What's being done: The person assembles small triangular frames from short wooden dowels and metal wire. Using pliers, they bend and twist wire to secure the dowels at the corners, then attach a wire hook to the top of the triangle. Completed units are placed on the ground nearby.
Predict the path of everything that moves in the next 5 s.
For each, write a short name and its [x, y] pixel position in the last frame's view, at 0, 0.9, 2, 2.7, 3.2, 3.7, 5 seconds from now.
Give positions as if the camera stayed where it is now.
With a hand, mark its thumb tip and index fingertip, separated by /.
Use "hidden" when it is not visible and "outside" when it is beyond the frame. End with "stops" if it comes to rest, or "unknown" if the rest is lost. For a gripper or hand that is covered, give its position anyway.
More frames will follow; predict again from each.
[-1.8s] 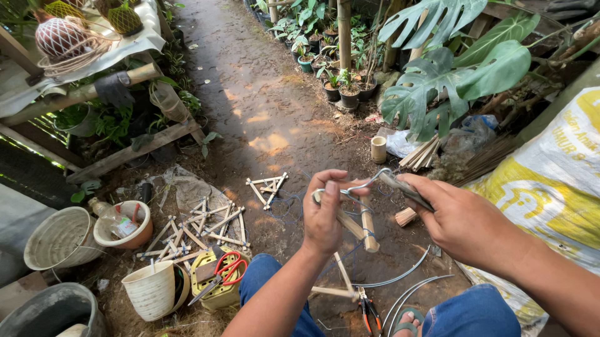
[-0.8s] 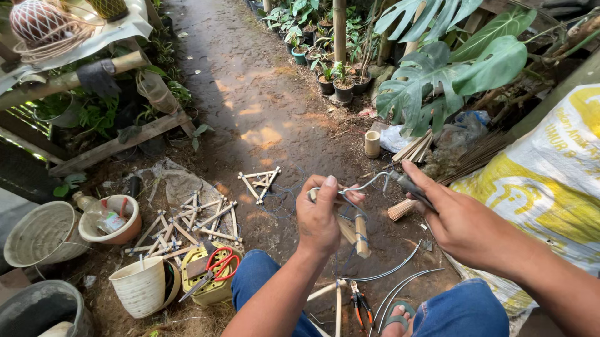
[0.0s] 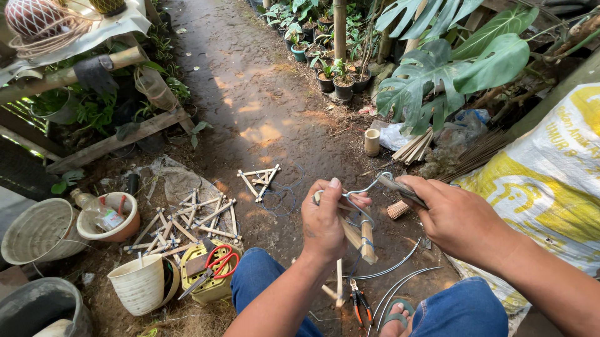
grey metal pliers: [401, 189] [404, 193] [441, 85] [433, 41] [470, 81] [455, 114] [533, 61]
wooden triangle frame with wire hook: [356, 229] [363, 232] [413, 179] [412, 140] [395, 99] [376, 111] [427, 75]
thin dowel triangle on blue strings: [330, 283] [338, 297] [361, 304] [357, 255] [353, 258] [367, 282] [360, 253]
left hand: [334, 182]/[340, 191] [341, 186]/[349, 195] [362, 182]/[356, 153] [417, 98]/[400, 99] [413, 18]/[405, 31] [393, 19]/[388, 30] outside
right hand: [417, 207]/[398, 174] [428, 213]/[409, 181] [413, 126]/[415, 129] [411, 88]/[414, 89] [442, 91]/[428, 100] [415, 136]/[415, 135] outside

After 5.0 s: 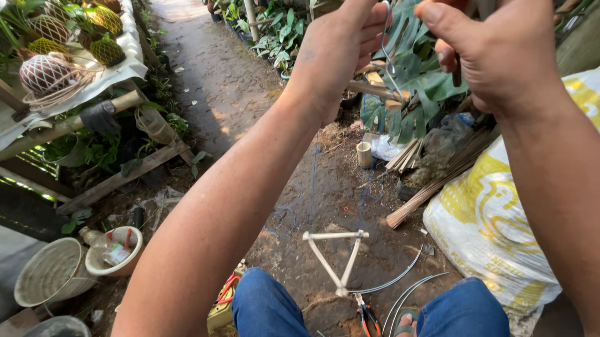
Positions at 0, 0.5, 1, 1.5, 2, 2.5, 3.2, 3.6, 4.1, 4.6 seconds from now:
grey metal pliers: [457, 66] outside outside outside [449, 97] [434, 224] [431, 215] [411, 128] [395, 115] [398, 113]
wooden triangle frame with wire hook: [377, 86] [376, 73] [375, 81] [367, 91] [358, 94] [353, 93] [332, 105] [344, 139] [345, 149] [351, 151]
thin dowel triangle on blue strings: [337, 255] [348, 249] [345, 265] [332, 273] [336, 265] [337, 256] [326, 258] [322, 270] [329, 279] [325, 285]
left hand: outside/[383, 8] outside/[399, 5] outside/[361, 2] [369, 10]/[362, 17] [365, 21]/[350, 39] [375, 20]/[350, 30] [323, 42]/[331, 46] [349, 100]/[342, 83] [365, 113]/[373, 85] [372, 120]/[381, 85]
right hand: [427, 14]/[441, 13] [385, 17]/[397, 4] [373, 14]/[384, 11] [396, 17]/[401, 16] [436, 106]/[426, 114] [425, 224]/[423, 226] [426, 223]/[418, 211] [415, 155]/[402, 153] [408, 138]/[383, 99] [421, 128]/[399, 110]

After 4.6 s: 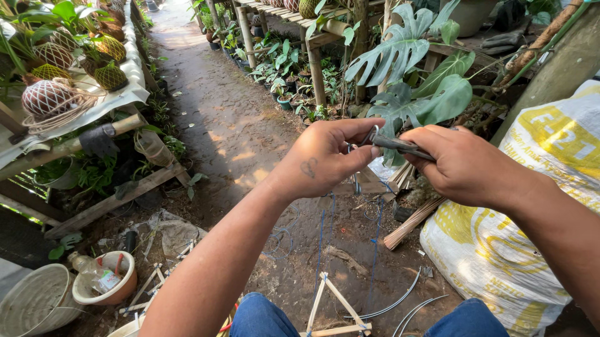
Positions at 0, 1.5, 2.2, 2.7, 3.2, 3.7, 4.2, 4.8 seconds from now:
grey metal pliers: [398, 146] [364, 148] [424, 118] [418, 124] [419, 114] [407, 154] [408, 235] [392, 278]
wooden triangle frame with wire hook: [356, 181] [349, 182] [358, 162] [349, 143] [351, 158] [372, 221] [357, 210] [360, 222]
thin dowel triangle on blue strings: [333, 314] [345, 313] [340, 296] [353, 290] [332, 305] [343, 315] [357, 312] [293, 293]
left hand: [376, 154]/[382, 122] [338, 126]/[357, 120] [363, 105]/[350, 120] [360, 80]/[347, 102] [366, 90]/[355, 113] [363, 205]/[375, 195] [360, 228]/[359, 215] [371, 234]/[357, 231]
right hand: [420, 161]/[399, 144] [406, 167]/[394, 152] [389, 150]/[386, 140] [415, 136]/[400, 144] [395, 144]/[395, 135] [396, 186]/[389, 171] [414, 255]/[391, 244] [397, 293]/[383, 288]

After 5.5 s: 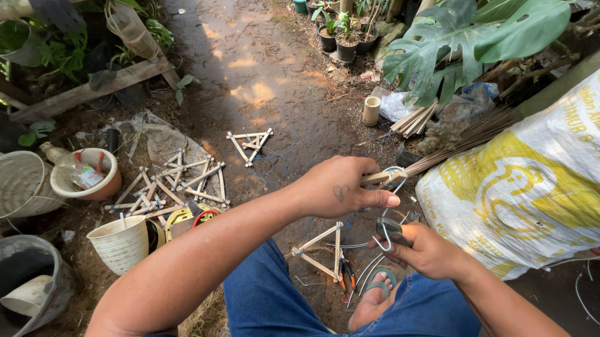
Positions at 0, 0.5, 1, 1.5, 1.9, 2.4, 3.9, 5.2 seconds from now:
grey metal pliers: [394, 233] [384, 243] [374, 231] [372, 224] [365, 220] [360, 215] [365, 223] [361, 239]
wooden triangle frame with wire hook: [382, 177] [380, 190] [373, 176] [357, 174] [352, 173] [348, 175] [342, 179] [347, 192]
left hand: [396, 205]/[368, 191] [393, 220]/[369, 195] [385, 201]/[360, 183] [371, 192]/[354, 183] [369, 190]/[348, 188] [366, 188]/[344, 190] [362, 192]/[344, 195] [363, 213]/[344, 205]
right hand: [381, 248]/[374, 252] [373, 257]/[379, 258] [363, 243]/[359, 249] [366, 237]/[366, 236] [359, 233]/[362, 235] [354, 227]/[359, 231] [369, 237]/[366, 238] [358, 251]/[361, 257]

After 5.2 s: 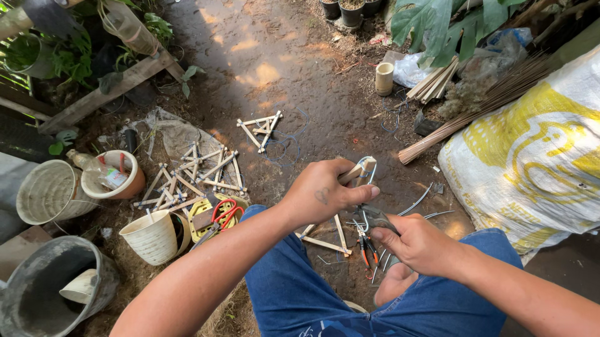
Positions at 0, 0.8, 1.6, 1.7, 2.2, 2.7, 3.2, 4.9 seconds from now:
grey metal pliers: [377, 219] [376, 228] [386, 218] [398, 200] [458, 83] outside hidden outside
wooden triangle frame with wire hook: [356, 172] [356, 178] [356, 166] [350, 151] [370, 150] [428, 81] outside hidden
thin dowel triangle on blue strings: [327, 236] [337, 234] [336, 234] [341, 232] [362, 257] [372, 244] [383, 276] hidden
left hand: [374, 193]/[355, 186] [370, 202]/[350, 193] [373, 189]/[352, 175] [370, 170]/[350, 162] [357, 142]/[360, 140] [362, 142]/[365, 142] outside unknown
right hand: [374, 232]/[379, 238] [374, 243]/[386, 262] [383, 232]/[407, 251] [390, 216]/[409, 228] [438, 120]/[432, 110] [461, 1]/[456, 15] outside [508, 31]/[484, 25]

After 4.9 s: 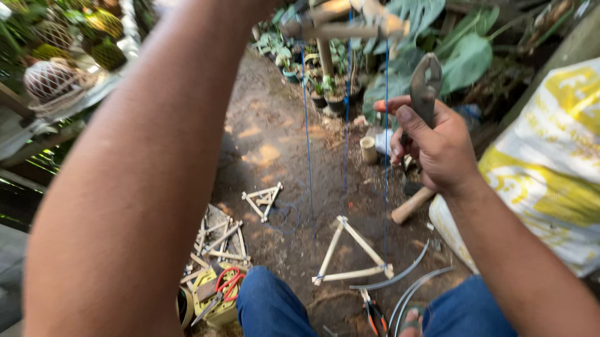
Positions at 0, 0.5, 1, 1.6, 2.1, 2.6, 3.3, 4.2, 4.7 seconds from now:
grey metal pliers: [424, 94] [417, 221] [421, 200] [435, 135] [446, 90] [458, 80] [438, 85] [409, 114] [418, 115]
wooden triangle frame with wire hook: hidden hidden [314, 11] [350, 67] [365, 97] [369, 100] [384, 130] [383, 156] [383, 171]
thin dowel triangle on blue strings: hidden hidden [313, 245] [361, 257] [359, 262] [347, 258] [368, 278] [330, 258] [366, 287]
right hand: [410, 114]/[397, 112] [403, 226]/[403, 229] [408, 208]/[403, 207] [425, 144]/[409, 138] [434, 104]/[414, 96] [420, 102]/[416, 97] [428, 98]/[405, 97] [431, 138]/[415, 95] [429, 125]/[439, 119]

